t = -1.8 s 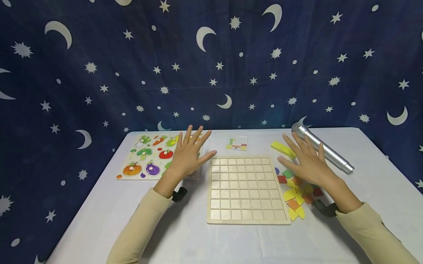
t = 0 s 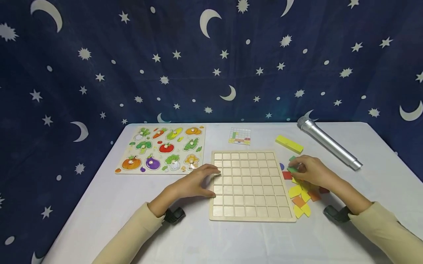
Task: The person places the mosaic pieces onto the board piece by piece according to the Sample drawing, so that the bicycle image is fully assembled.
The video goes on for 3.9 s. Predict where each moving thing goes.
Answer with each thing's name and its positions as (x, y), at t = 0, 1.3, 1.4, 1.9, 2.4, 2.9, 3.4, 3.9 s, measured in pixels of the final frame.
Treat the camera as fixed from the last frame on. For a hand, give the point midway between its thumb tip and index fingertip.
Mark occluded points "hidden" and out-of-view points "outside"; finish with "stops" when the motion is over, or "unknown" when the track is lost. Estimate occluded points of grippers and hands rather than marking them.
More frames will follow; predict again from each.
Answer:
green square tile: (292, 169) (293, 170) (293, 168) (291, 162) (269, 160) (243, 162) (230, 168) (228, 171)
right hand: (292, 172) (293, 172) (293, 171) (291, 163) (271, 161) (245, 164) (230, 169) (232, 172)

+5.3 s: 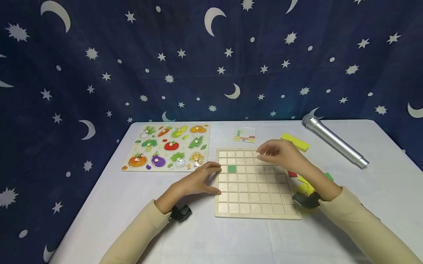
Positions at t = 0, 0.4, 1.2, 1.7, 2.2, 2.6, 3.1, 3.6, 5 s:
green square tile: (329, 177) (329, 177) (329, 177) (329, 177) (329, 177) (327, 177) (330, 174) (325, 171) (264, 173)
right hand: (260, 156) (281, 155) (321, 161) (336, 173) (335, 178) (334, 179) (337, 177) (332, 174) (268, 176)

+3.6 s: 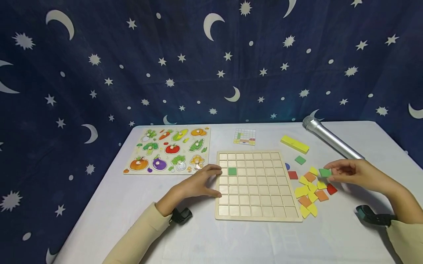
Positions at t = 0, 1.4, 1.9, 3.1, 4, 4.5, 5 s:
green square tile: (325, 172) (264, 175) (248, 178) (234, 178) stops
right hand: (333, 175) (268, 178) (251, 180) (239, 180) (239, 179) (246, 173) (267, 166)

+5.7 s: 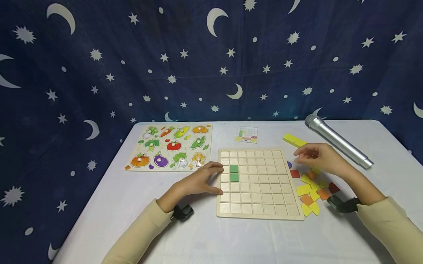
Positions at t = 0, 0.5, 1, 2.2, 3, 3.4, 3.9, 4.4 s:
green square tile: (302, 158) (302, 158) (302, 158) (290, 163) (265, 178) (251, 184) (238, 187) (235, 187)
right hand: (299, 159) (310, 157) (306, 159) (295, 166) (269, 181) (255, 188) (241, 190) (239, 190)

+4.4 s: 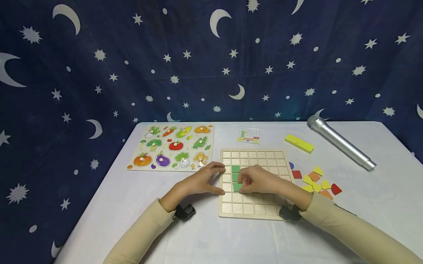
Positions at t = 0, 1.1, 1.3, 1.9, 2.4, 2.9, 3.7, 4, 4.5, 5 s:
right hand: (241, 190) (253, 185) (262, 182) (289, 175) (310, 168) (322, 169) stops

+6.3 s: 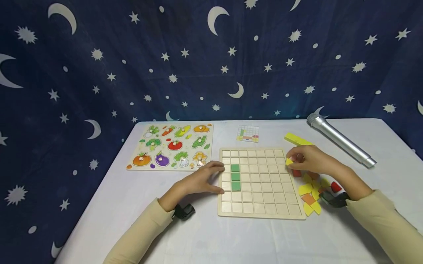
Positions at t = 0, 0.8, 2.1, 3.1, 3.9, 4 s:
small yellow mosaic piece: (289, 161) (262, 168) (243, 168) stops
right hand: (290, 164) (262, 170) (246, 170) (251, 170) (267, 173) (270, 174)

